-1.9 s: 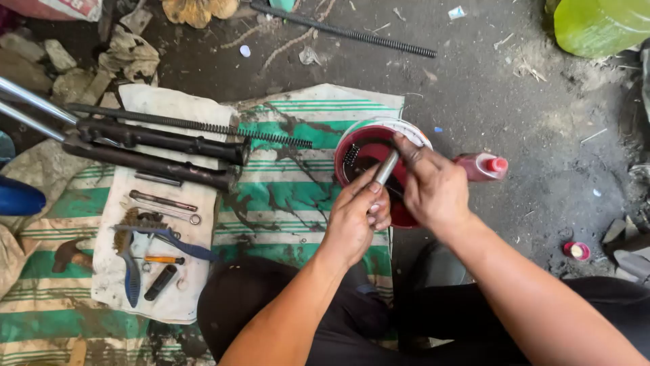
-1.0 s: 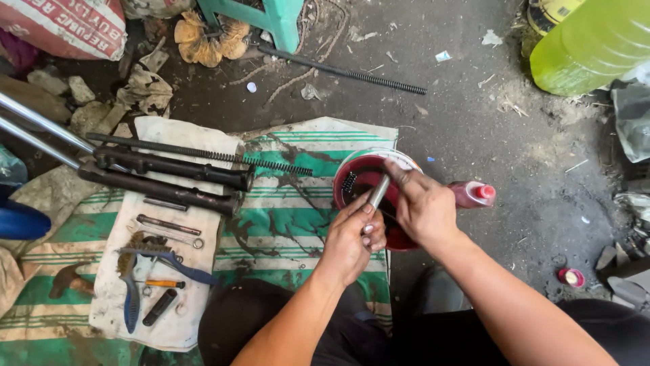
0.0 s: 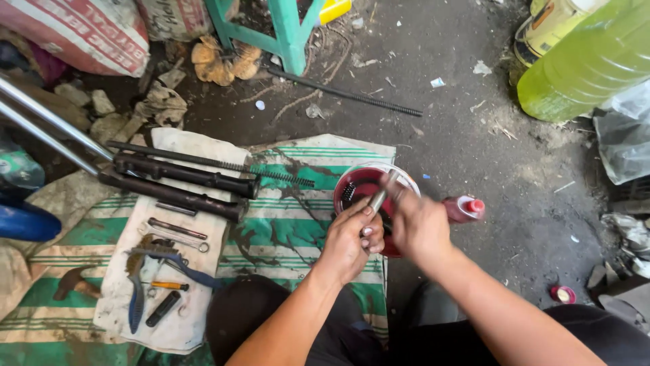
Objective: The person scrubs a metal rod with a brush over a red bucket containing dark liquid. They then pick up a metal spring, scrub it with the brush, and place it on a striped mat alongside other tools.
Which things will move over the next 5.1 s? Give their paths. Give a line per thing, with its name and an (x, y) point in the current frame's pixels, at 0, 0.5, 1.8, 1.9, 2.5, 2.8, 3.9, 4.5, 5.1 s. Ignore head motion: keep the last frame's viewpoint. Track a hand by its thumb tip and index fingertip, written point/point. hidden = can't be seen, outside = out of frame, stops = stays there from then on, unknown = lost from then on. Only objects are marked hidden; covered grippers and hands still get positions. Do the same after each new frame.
short silver metal rod: (377, 200) (389, 199) (396, 215) (393, 222) (385, 226) (390, 229) (383, 222) (384, 209) (380, 219)
left hand: (374, 211)/(382, 199) (377, 220)/(386, 202) (380, 240)/(390, 221) (381, 241)/(390, 221) (378, 236)/(387, 226) (382, 240)/(395, 226) (374, 235)/(385, 218) (366, 232)/(374, 220) (369, 233)/(379, 219)
right hand: (398, 210)/(380, 177) (392, 234)/(373, 213) (410, 244)/(388, 224) (426, 212)/(411, 189) (411, 234)/(397, 215) (424, 219)/(404, 195) (415, 216)/(398, 194) (388, 246)/(367, 232) (405, 219)/(386, 199)

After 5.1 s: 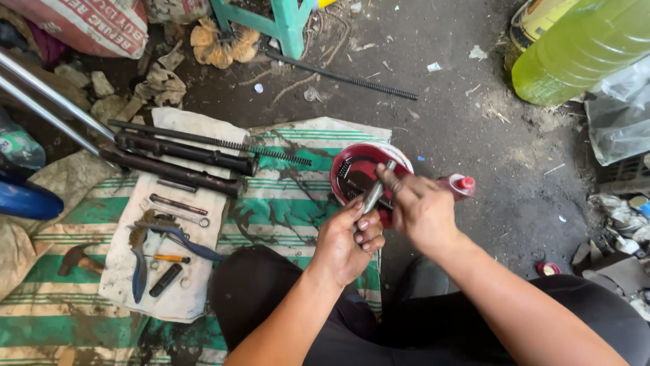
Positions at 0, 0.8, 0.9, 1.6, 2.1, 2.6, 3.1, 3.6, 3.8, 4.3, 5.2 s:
short silver metal rod: (374, 193) (373, 195) (373, 198) (377, 186) (375, 196) (362, 170) (355, 179) (369, 184) (368, 180) (365, 168) (363, 181)
small dark scrubbing brush: hidden hidden hidden hidden hidden (396, 168) (369, 187) (397, 183) (401, 180) (387, 185) (388, 178)
left hand: (363, 206)/(373, 193) (358, 206)/(377, 192) (363, 205)/(379, 193) (365, 209)/(371, 190) (367, 213)/(375, 195) (350, 185)/(357, 176) (344, 181)/(351, 179) (357, 177)/(357, 179) (373, 181)/(372, 185) (356, 172)/(357, 171) (360, 198)/(359, 192)
right hand: (396, 192)/(379, 173) (391, 182)/(384, 165) (399, 177)/(387, 167) (389, 206)/(371, 189) (403, 181)/(383, 163) (397, 180)/(392, 165) (376, 189)/(376, 193) (409, 194)/(416, 192) (412, 196)/(415, 185) (400, 192)/(397, 188) (394, 192)/(387, 172)

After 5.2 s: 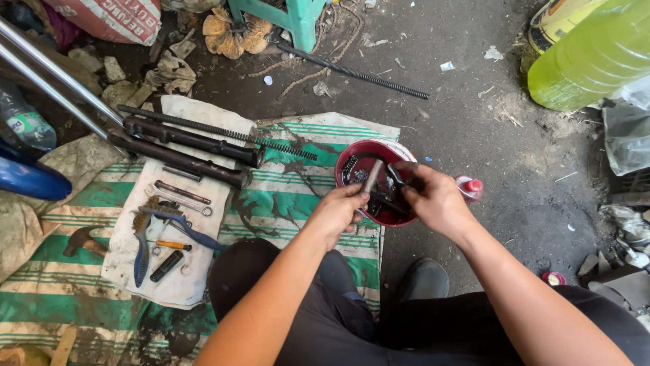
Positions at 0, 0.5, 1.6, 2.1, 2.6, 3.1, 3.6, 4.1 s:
short silver metal rod: (371, 179) (387, 180) (380, 187) (379, 181) (377, 181) (382, 184) stops
small dark scrubbing brush: (396, 177) (385, 195) hidden hidden hidden hidden hidden hidden
left hand: (366, 196)/(365, 189) (379, 200)/(383, 189) (374, 197)/(384, 189) (375, 195)/(379, 179) (372, 192)/(379, 176) (375, 196)/(383, 184) (372, 194)/(381, 189) (370, 191)/(375, 186)
right hand: (402, 191)/(395, 170) (393, 199)/(380, 176) (404, 186)/(385, 164) (405, 188)/(389, 165) (408, 183)/(389, 158) (412, 172)/(391, 152) (410, 172)/(392, 152) (405, 174)/(389, 155)

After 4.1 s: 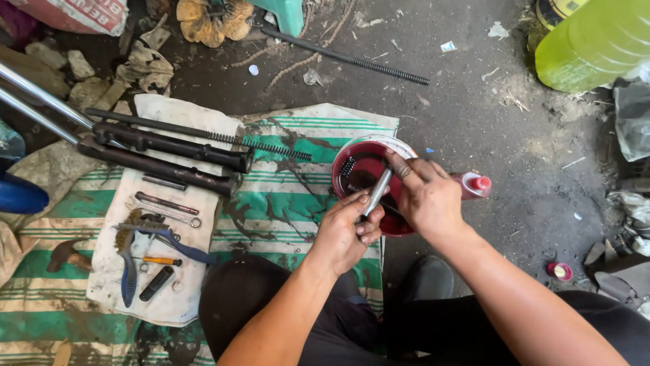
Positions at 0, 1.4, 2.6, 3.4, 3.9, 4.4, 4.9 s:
short silver metal rod: (378, 191) (372, 186) (380, 191) (386, 189) (363, 171) (359, 170) (340, 177)
small dark scrubbing brush: hidden hidden hidden hidden (423, 170) (422, 182) (399, 200)
left hand: (370, 197)/(375, 191) (361, 197)/(365, 189) (367, 201)/(376, 190) (372, 200)/(381, 188) (350, 186)/(357, 168) (367, 196)/(364, 181) (374, 186)/(360, 189)
right hand: (407, 177)/(389, 156) (397, 208)/(375, 187) (393, 214)/(370, 192) (400, 211)/(380, 193) (418, 166)/(410, 149) (432, 190)/(408, 179) (388, 214)/(389, 182)

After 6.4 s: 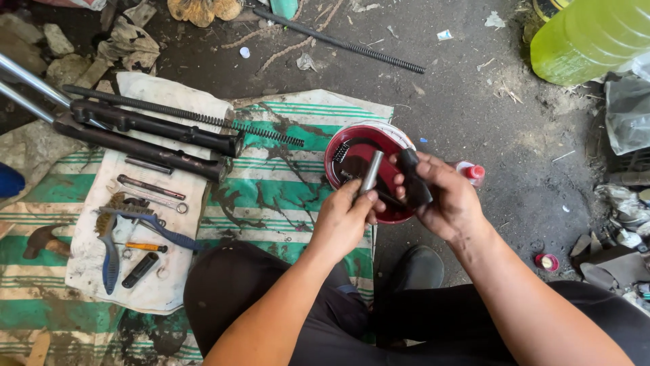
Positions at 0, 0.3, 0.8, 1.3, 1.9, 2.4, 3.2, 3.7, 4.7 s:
small dark scrubbing brush: (413, 179) (391, 181) (382, 181) (382, 181) (389, 164) (398, 154) (389, 160) (378, 181) (377, 184)
left hand: (373, 196)/(376, 188) (375, 200)/(378, 176) (363, 184)/(374, 177) (362, 185)/(375, 175) (360, 187)/(371, 173) (364, 190)/(374, 166) (364, 187)/(373, 171) (366, 191)/(367, 170) (362, 186)/(367, 158)
right hand: (416, 168)/(405, 156) (390, 196)/(376, 177) (382, 206)/(373, 181) (384, 205)/(382, 196) (388, 189)/(393, 188) (396, 174)/(390, 160) (390, 172)/(382, 164) (384, 198)/(389, 199) (378, 200)/(379, 205)

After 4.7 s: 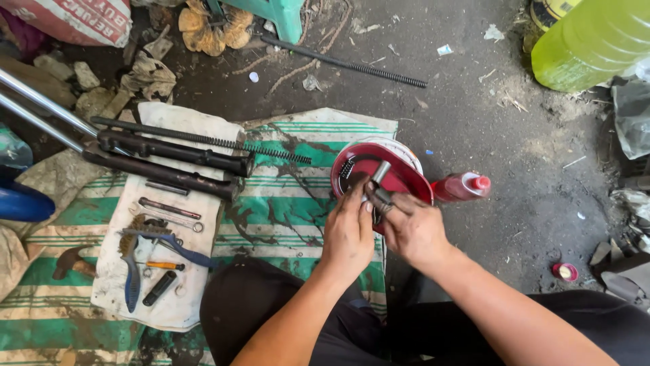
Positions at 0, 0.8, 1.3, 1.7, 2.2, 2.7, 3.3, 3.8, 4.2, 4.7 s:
short silver metal rod: (376, 180) (372, 189) (372, 186) (370, 183) (369, 185) (367, 194) (368, 188) (369, 189) (366, 194) (365, 197)
small dark scrubbing brush: (381, 198) (394, 173) (393, 169) (379, 196) (379, 191) (388, 175) (377, 195) (378, 195) (384, 179) (384, 179)
left hand: (366, 201)/(369, 173) (365, 202)/(372, 177) (362, 200)/(369, 179) (360, 200)/(369, 182) (359, 200)/(367, 182) (361, 200)/(369, 186) (358, 198)/(362, 194) (360, 195)/(364, 191) (359, 198)/(371, 184) (360, 199)/(370, 186)
right hand: (382, 214)/(384, 218) (393, 192)/(392, 194) (393, 185)/(388, 179) (384, 212)/(389, 218) (389, 207)/(391, 207) (393, 195)/(398, 199) (381, 218)/(389, 222) (383, 216)/(384, 214) (389, 196)/(396, 201) (389, 198)/(395, 202)

